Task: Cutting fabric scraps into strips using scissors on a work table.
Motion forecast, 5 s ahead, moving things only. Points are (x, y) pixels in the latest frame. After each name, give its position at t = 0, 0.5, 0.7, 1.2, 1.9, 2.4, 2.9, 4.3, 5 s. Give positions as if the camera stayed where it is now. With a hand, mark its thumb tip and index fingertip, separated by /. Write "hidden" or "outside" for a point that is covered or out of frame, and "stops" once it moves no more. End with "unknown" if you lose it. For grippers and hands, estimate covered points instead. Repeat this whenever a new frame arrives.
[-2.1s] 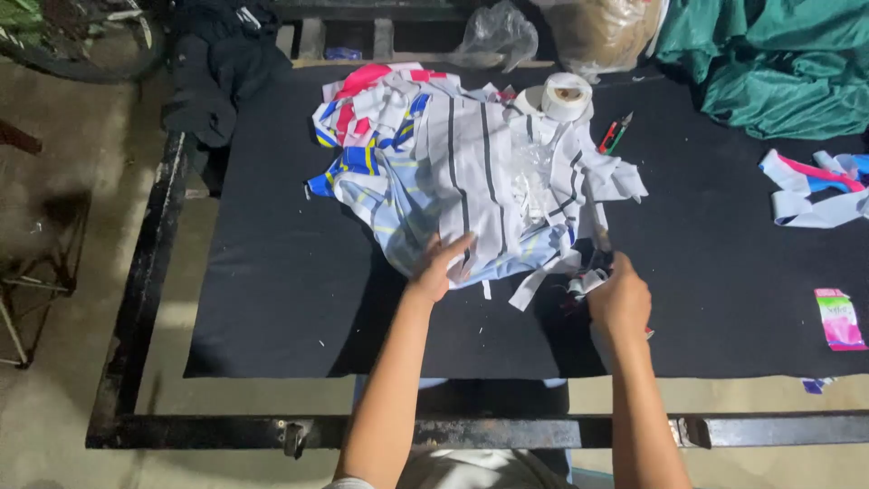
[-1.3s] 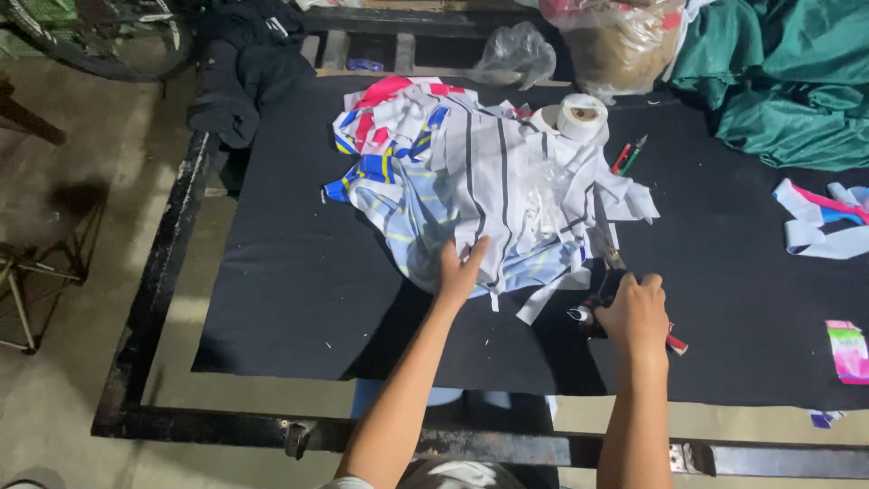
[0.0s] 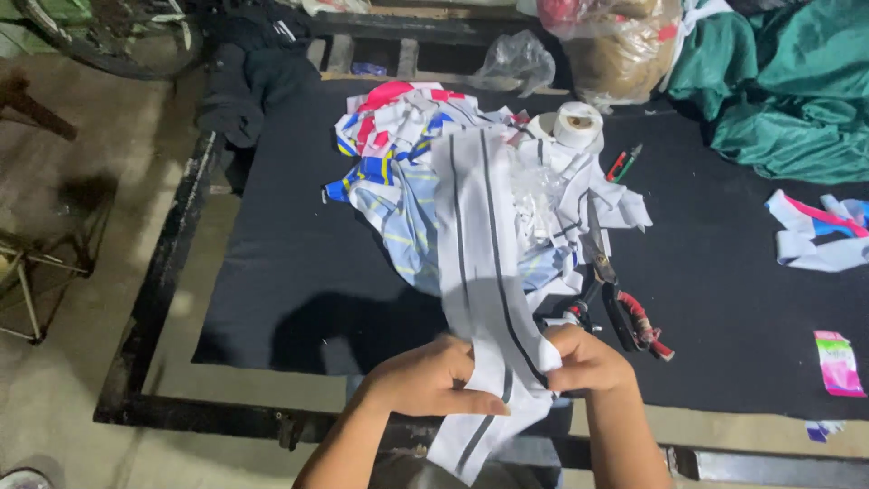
large tailor's scissors with wrapped handles: (604, 272) (604, 272) (604, 272) (604, 272) (604, 272) (604, 272) (604, 272) (588, 290) (541, 361)
white fabric strip with two black stripes: (481, 278) (497, 18) (500, 74) (466, 188) (465, 186) (466, 185) (462, 184) (457, 188) (454, 182)
left hand: (501, 409)/(451, 385) (519, 97)/(495, 105) (512, 143)/(506, 163) (476, 238)/(462, 259) (482, 224)/(483, 225) (485, 238)/(477, 227) (475, 238)/(483, 231) (470, 234)/(472, 234) (466, 237)/(464, 223)
right hand: (547, 379)/(552, 381) (564, 15)/outside (554, 117)/(581, 81) (515, 246)/(524, 227) (510, 249)/(515, 236) (516, 245)/(518, 234) (562, 254)/(575, 244) (611, 297)/(582, 306) (547, 389)/(517, 393)

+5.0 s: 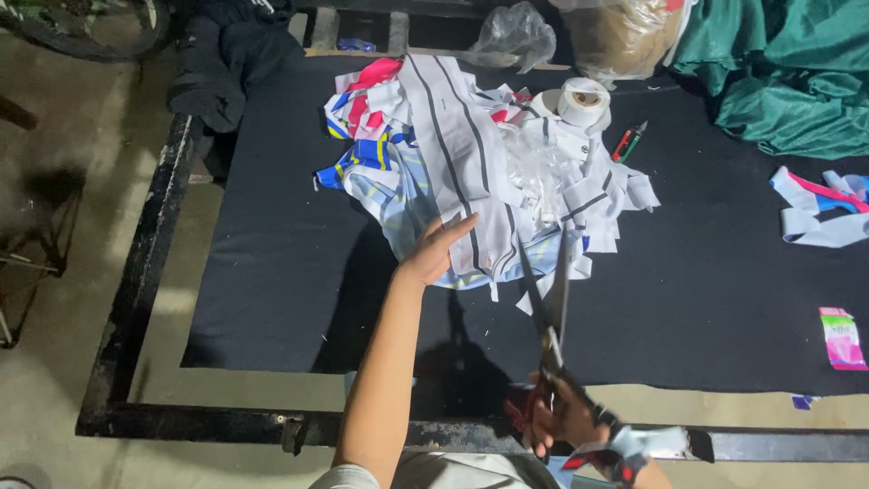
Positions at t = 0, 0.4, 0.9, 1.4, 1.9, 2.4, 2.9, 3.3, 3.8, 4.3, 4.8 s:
large tailor's scissors with wrapped handles: (551, 348) (538, 366) (525, 339) (522, 317) (526, 312) (524, 308) (523, 303) (517, 296) (520, 300) stops
left hand: (474, 222)/(469, 207) (477, 224)/(472, 211) (463, 210)/(478, 203) (475, 226)/(488, 216) (486, 235)/(495, 224) (497, 250)/(501, 223) (489, 242)/(491, 219) (493, 241)/(501, 216) (495, 243)/(503, 220) stops
right hand: (557, 376)/(526, 380) (549, 397)/(519, 394) (534, 412)/(513, 375) (531, 373)/(510, 342) (534, 371)/(512, 343) (527, 360)/(511, 342) (525, 360)/(508, 336) (520, 360)/(506, 339) (531, 359)/(509, 346) stops

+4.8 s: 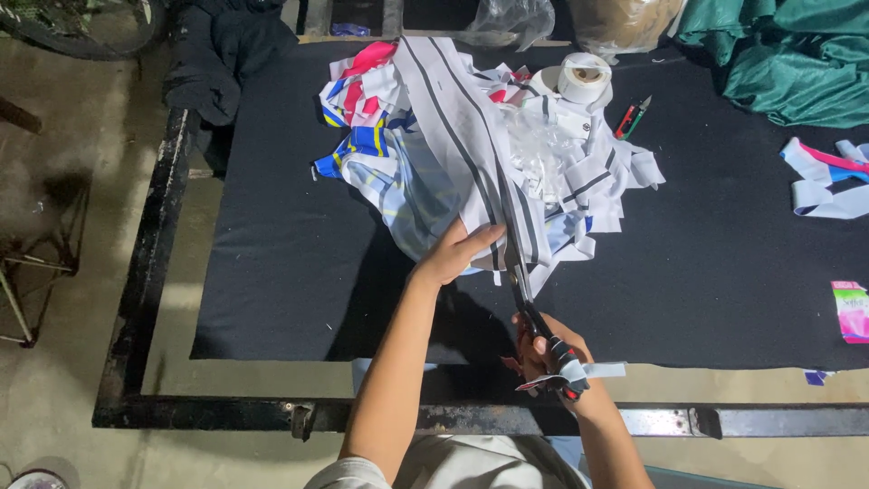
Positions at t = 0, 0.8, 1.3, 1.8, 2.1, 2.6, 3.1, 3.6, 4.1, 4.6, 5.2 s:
large tailor's scissors with wrapped handles: (521, 285) (521, 286) (538, 298) (653, 292) (641, 246) (622, 229) (614, 226) (620, 233) stops
white fabric strip with two black stripes: (468, 149) (471, 150) (469, 146) (465, 146) (460, 146) (461, 145) (461, 146) (505, 194) (502, 205) (481, 216) (450, 115)
left hand: (498, 229)/(508, 202) (498, 230)/(507, 204) (493, 227)/(484, 205) (465, 201)/(478, 184) (482, 203)/(461, 205) (502, 213)/(483, 210) (510, 225)/(484, 210) (524, 289)/(526, 281) (501, 310)/(523, 328) (487, 322)/(487, 326) (456, 187)/(464, 193)
right hand: (537, 342)/(511, 329) (537, 341)/(515, 337) (581, 372)/(538, 347) (668, 352)/(632, 328) (632, 291)/(636, 278) (606, 285)/(632, 261) (575, 263)/(603, 252) (553, 285)/(552, 295) (565, 337)/(555, 347) (527, 298)/(526, 312) (521, 190)/(516, 180)

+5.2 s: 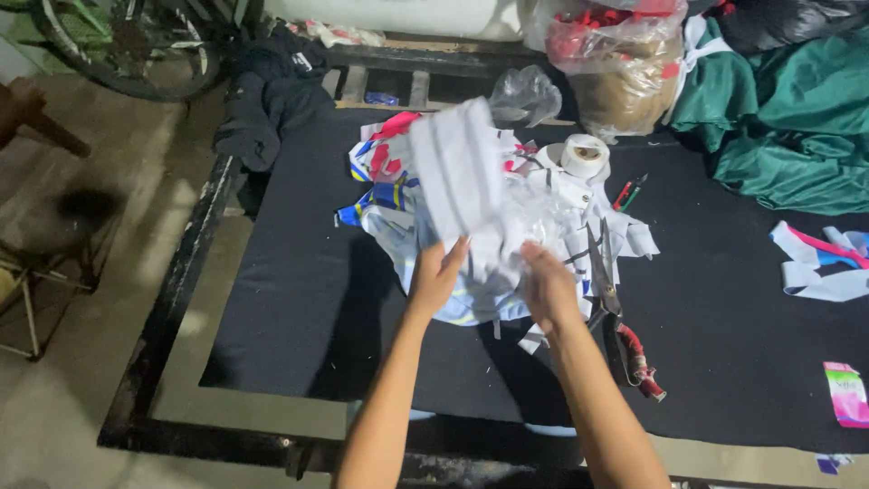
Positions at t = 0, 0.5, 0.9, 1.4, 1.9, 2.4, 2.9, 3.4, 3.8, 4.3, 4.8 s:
large tailor's scissors with wrapped handles: (611, 300) (611, 300) (611, 300) (611, 300) (613, 308) (610, 306) (608, 304) (598, 336) (556, 392) (532, 408) (513, 375)
white fabric strip with two black stripes: (462, 183) (460, 226) (460, 228) (461, 225) (467, 233) (465, 226) (461, 225) (456, 229) (456, 226) stops
left hand: (463, 246)/(470, 251) (464, 276)/(459, 290) (467, 265)/(453, 267) (473, 267)/(480, 269) (482, 282)/(486, 283) (462, 265)/(473, 266) (461, 263)/(471, 261) (459, 262)/(462, 254) (457, 270)/(454, 268) stops
right hand: (521, 253)/(518, 243) (516, 296)/(523, 279) (567, 299)/(575, 278) (599, 360)/(624, 350) (602, 363)/(624, 347) (582, 342)/(619, 340) (610, 342)/(607, 337) (628, 348)/(589, 355) (567, 432)/(564, 456) (545, 469)/(537, 468) (545, 448)/(521, 425)

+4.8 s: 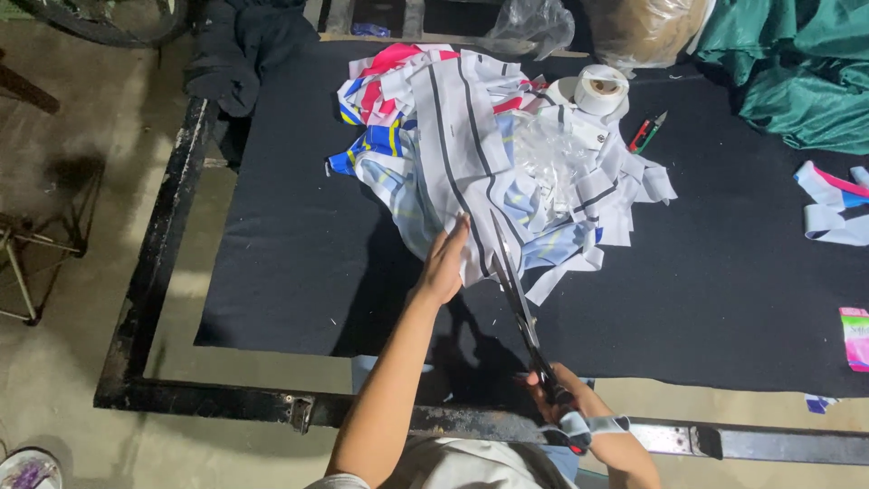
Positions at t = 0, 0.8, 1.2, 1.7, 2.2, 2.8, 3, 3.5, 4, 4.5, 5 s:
large tailor's scissors with wrapped handles: (527, 329) (516, 306) (516, 305) (517, 310) (519, 311) (522, 312) (522, 312) (525, 312) (531, 319) (625, 364) (669, 261)
left hand: (463, 224)/(462, 218) (465, 228)/(465, 218) (466, 228)/(467, 219) (462, 227)/(472, 215) (463, 227)/(479, 210) (465, 228)/(482, 213) (465, 230)/(482, 215) (466, 230)/(482, 216) (471, 232)/(489, 219) (464, 225)/(479, 211) (481, 226)/(483, 216)
right hand: (555, 402)/(527, 378) (527, 362)/(518, 364) (528, 367)/(523, 371) (528, 371)/(522, 374) (532, 369)/(528, 379) (533, 377)/(537, 382) (534, 377)/(540, 383) (532, 367)/(543, 381) (545, 388)/(537, 387) (678, 428)/(634, 404) (661, 294)/(658, 313)

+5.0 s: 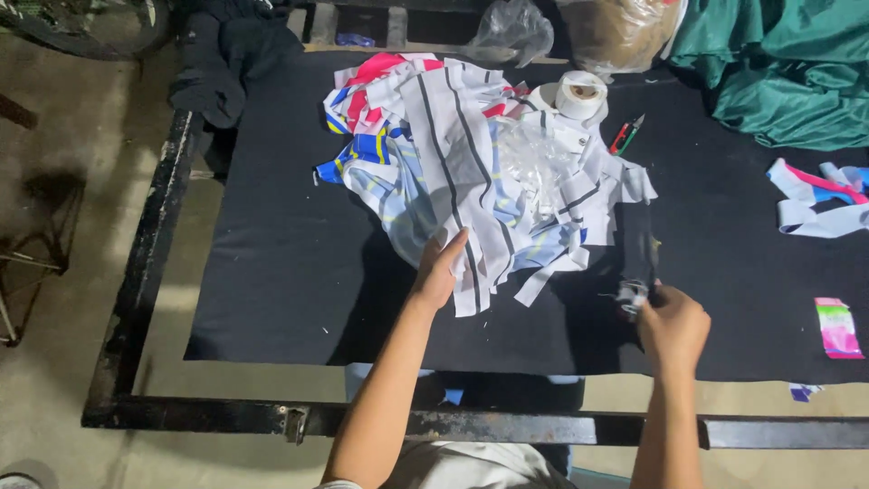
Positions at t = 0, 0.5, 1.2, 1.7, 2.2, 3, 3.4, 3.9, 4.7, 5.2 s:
large tailor's scissors with wrapped handles: (652, 258) (626, 248) stops
white fabric strip with two black stripes: (459, 181) (456, 183) (489, 244) (515, 57) (459, 127) (467, 167) (471, 167) (468, 170) stops
left hand: (469, 229)/(471, 220) (479, 224)/(470, 219) (499, 363)/(501, 375) (497, 103)/(490, 106) (482, 191)/(478, 202) (480, 212)/(462, 211) (510, 224)/(490, 222) (489, 216)/(472, 219) (496, 236)/(474, 229) (492, 230)/(469, 223)
right hand: (645, 289)/(643, 308) (583, 289)/(622, 265) (546, 358)/(547, 358) (563, 99)/(555, 87) (536, 225)/(528, 221) (505, 252)/(504, 236) (518, 250)/(505, 254) (509, 250)/(512, 247) (568, 243)/(584, 240) (605, 287)/(629, 283)

